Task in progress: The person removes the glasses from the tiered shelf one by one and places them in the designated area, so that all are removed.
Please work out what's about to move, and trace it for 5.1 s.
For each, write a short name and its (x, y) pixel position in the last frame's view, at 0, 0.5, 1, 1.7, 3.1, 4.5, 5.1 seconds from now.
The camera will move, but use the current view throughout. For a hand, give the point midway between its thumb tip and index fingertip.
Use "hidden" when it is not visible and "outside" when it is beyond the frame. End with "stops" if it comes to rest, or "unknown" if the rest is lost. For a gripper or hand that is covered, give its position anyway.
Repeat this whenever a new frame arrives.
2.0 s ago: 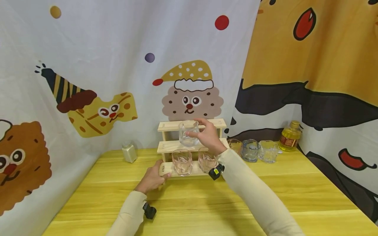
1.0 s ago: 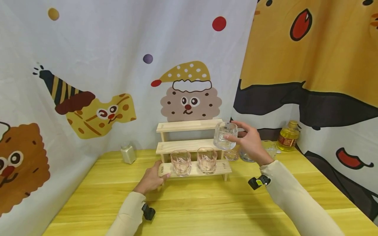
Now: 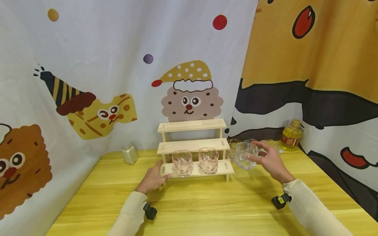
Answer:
clear drinking glass: (246, 156) (243, 163) (243, 165) (241, 164) stops
pink tinted drinking glass: (209, 161) (209, 161) (209, 161) (209, 161) (208, 161) (229, 164) (262, 165)
right hand: (250, 149) (247, 155) (245, 156) (244, 157) (213, 159) (231, 159) (265, 159)

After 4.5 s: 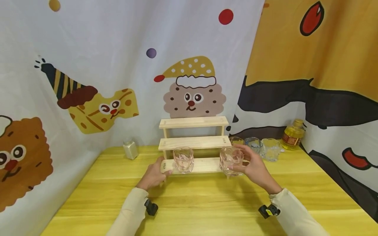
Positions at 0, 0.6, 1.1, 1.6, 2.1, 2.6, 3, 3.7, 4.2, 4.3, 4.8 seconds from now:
pink tinted drinking glass: (231, 161) (264, 163) stops
pink tinted drinking glass: (184, 160) (184, 160) (184, 160) (184, 160) (184, 160) (184, 160) (183, 159) (184, 160) (195, 164) (200, 165) (223, 168)
right hand: (233, 157) (267, 158) (265, 160) (264, 160) (264, 161) (213, 163) (186, 156) (184, 156) (196, 159) (200, 160) (225, 164)

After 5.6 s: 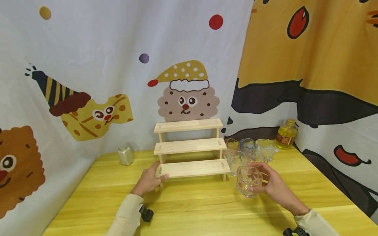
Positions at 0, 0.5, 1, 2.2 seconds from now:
pink tinted drinking glass: (249, 181) (266, 183) (278, 180) (280, 168)
right hand: (250, 176) (268, 179) (280, 175) (281, 164)

